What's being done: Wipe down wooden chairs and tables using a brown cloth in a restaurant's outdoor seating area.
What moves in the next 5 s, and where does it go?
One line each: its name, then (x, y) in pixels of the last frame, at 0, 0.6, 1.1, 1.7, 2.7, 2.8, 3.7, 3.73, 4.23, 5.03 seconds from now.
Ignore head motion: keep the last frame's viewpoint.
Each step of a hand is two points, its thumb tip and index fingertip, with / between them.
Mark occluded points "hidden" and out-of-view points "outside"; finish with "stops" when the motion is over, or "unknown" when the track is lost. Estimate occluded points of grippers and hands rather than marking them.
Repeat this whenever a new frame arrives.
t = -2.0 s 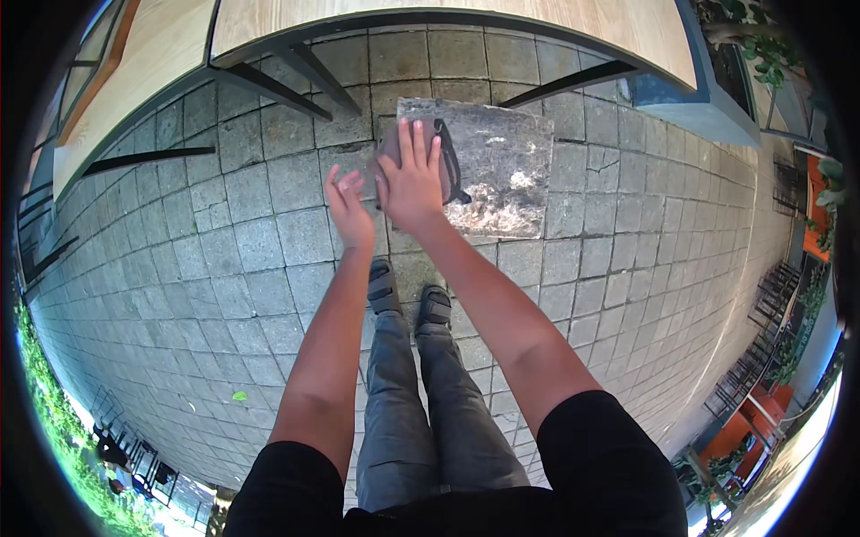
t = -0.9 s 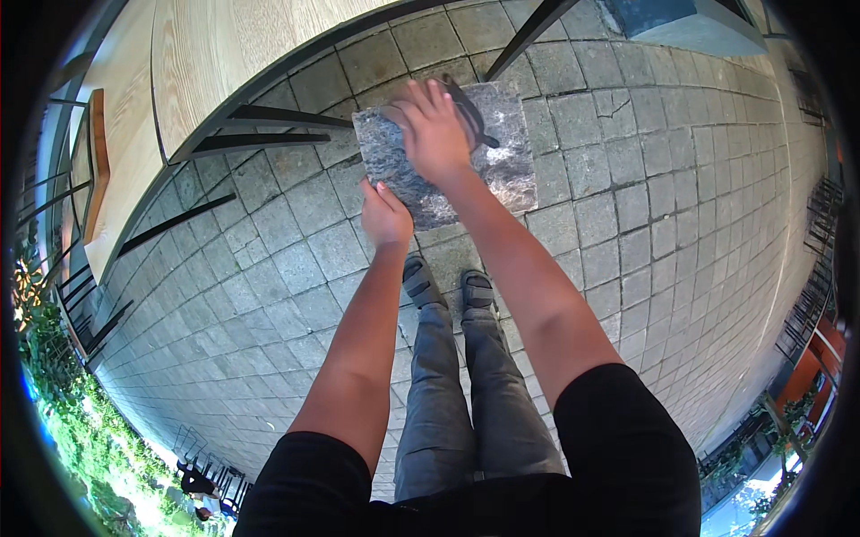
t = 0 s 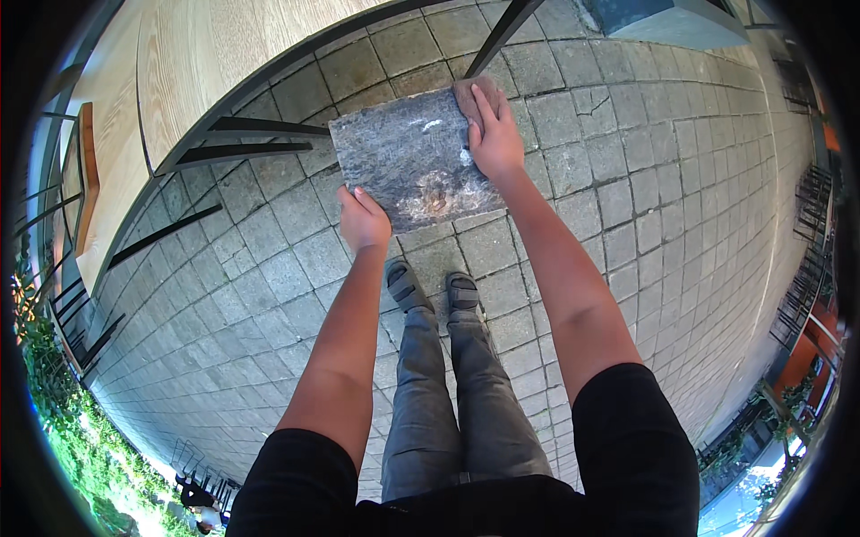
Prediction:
brown cloth with black trim: (481, 102) (428, 217) (398, 389) (365, 433) (218, 32) (221, 21) (223, 13) stops
left hand: (359, 187)/(348, 186) (367, 184)/(354, 180) (398, 360)/(406, 327) (323, 387)/(338, 326) (308, 241)/(316, 224) (314, 234)/(320, 217) (365, 208)/(343, 193) (368, 208)/(347, 191) (364, 201)/(356, 192) (290, 109)/(293, 108)
right hand: (474, 124)/(476, 87) (422, 236)/(444, 205) (408, 392)/(391, 340) (375, 394)/(375, 308) (238, 23)/outside (262, 9)/outside (492, 173)/(508, 161) (492, 167)/(507, 158) (499, 134)/(498, 161) (482, 63)/(465, 63)

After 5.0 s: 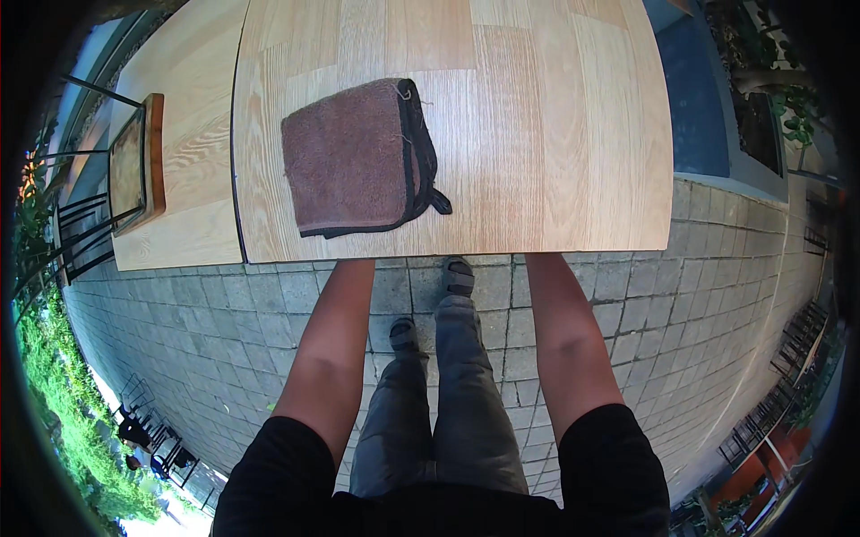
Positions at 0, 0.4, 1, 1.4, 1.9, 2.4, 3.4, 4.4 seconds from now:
brown cloth with black trim: (357, 158) (357, 158) (394, 163) (641, 176) (558, 129) (643, 119) (598, 85) (532, 86)
left hand: (370, 192)/(370, 183) (406, 275)/(408, 265) (284, 175)/(272, 137) (290, 179)/(272, 138) unknown
right hand: (543, 196)/(529, 184) (426, 308)/(432, 274) (342, 195)/(348, 121) (609, 176)/(634, 125) (490, 144)/(508, 79) (596, 112)/(623, 68) (545, 77)/(579, 37) (472, 79)/(516, 35)

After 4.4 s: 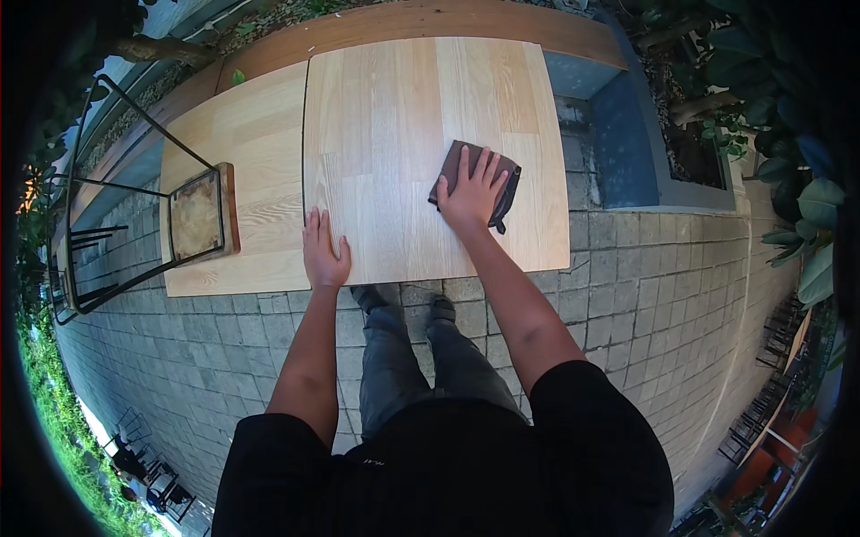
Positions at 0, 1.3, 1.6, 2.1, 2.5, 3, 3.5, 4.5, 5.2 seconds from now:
brown cloth with black trim: (476, 184) (429, 244) (481, 209) (420, 224) (478, 236) (405, 203) (453, 197) (411, 182) (410, 221)
right hand: (443, 179)/(468, 147) (404, 255)/(403, 217) (448, 212)/(455, 177) (380, 237)/(380, 200) (443, 245)/(450, 208) (375, 222)/(377, 182) (415, 214)/(417, 176) (362, 200)/(364, 164) (367, 244)/(360, 206)

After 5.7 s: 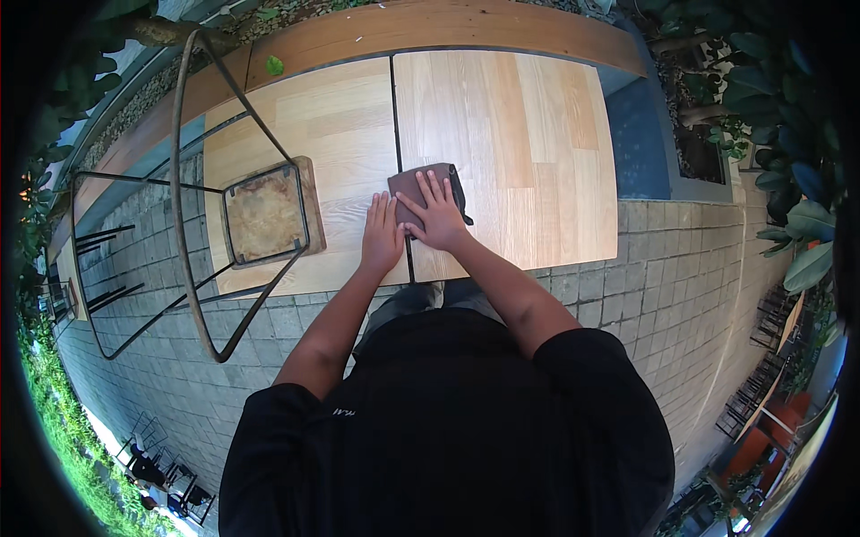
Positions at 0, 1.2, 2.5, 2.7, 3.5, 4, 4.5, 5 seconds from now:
brown cloth with black trim: (427, 199) (497, 169) (471, 168) (505, 187) (516, 184) (532, 136) (562, 175) (530, 152)
left hand: (401, 224)/(394, 196) (411, 207)/(410, 181) (425, 199)/(418, 171) (423, 200)/(415, 172) (431, 186)/(421, 157) (433, 179)/(426, 151) (427, 155)/(420, 130) (426, 153)/(410, 125)
right hand: (407, 224)/(400, 189) (472, 187)/(472, 148) (446, 184)/(446, 150) (482, 204)/(482, 168) (493, 201)/(492, 167) (504, 144)/(511, 113) (543, 178)/(548, 149) (511, 159)/(513, 129)

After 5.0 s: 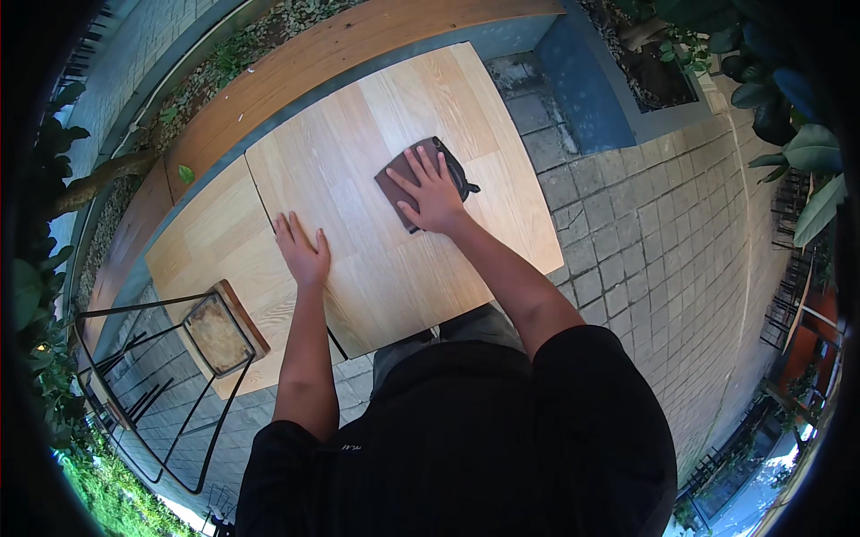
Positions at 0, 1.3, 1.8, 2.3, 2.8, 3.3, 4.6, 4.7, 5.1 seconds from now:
brown cloth with black trim: (421, 184) (469, 109) (451, 167) (373, 139) (435, 168) (341, 177) (326, 130) (304, 134) (328, 160)
left hand: (318, 230)/(291, 212) (316, 234)/(289, 218) (328, 242)/(294, 226) (328, 238)/(292, 223) (331, 238)/(295, 224) (324, 238)/(295, 222) stops
right hand: (401, 201)/(391, 167) (446, 118)/(447, 83) (432, 181)/(422, 145) (350, 149)/(348, 115) (415, 179)/(409, 142) (322, 192)/(315, 159) (301, 143)/(303, 109) (279, 146)/(279, 112) (313, 177)/(300, 148)

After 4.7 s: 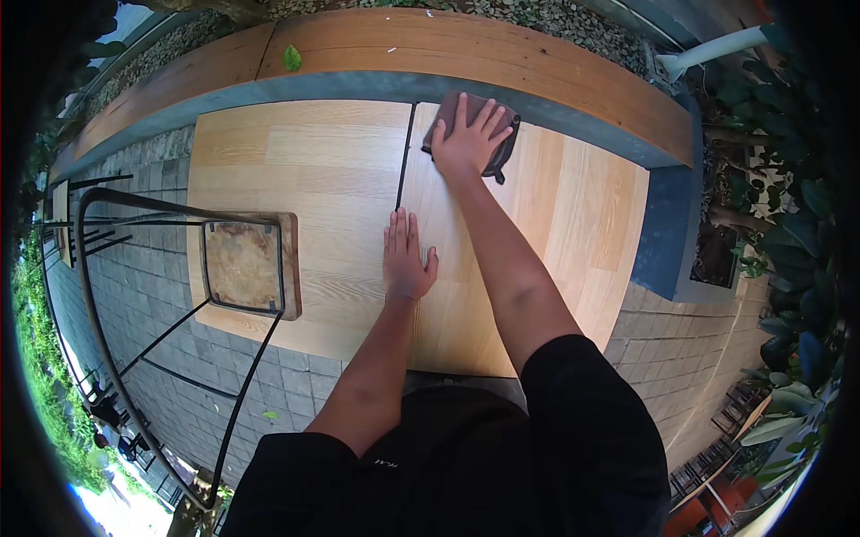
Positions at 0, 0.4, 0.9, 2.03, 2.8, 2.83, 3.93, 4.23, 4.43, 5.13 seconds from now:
brown cloth with black trim: (472, 134) (483, 178) (484, 142) (588, 195) (627, 187) (625, 182) (577, 179) (625, 206) (589, 193) (504, 181)
right hand: (439, 124)/(463, 94) (456, 182)/(464, 146) (452, 139)/(470, 106) (563, 188)/(584, 161) (608, 180)/(632, 162) (612, 173)/(637, 157) (552, 172)/(570, 145) (613, 201)/(633, 184) (567, 178)/(592, 159) (482, 176)/(498, 142)

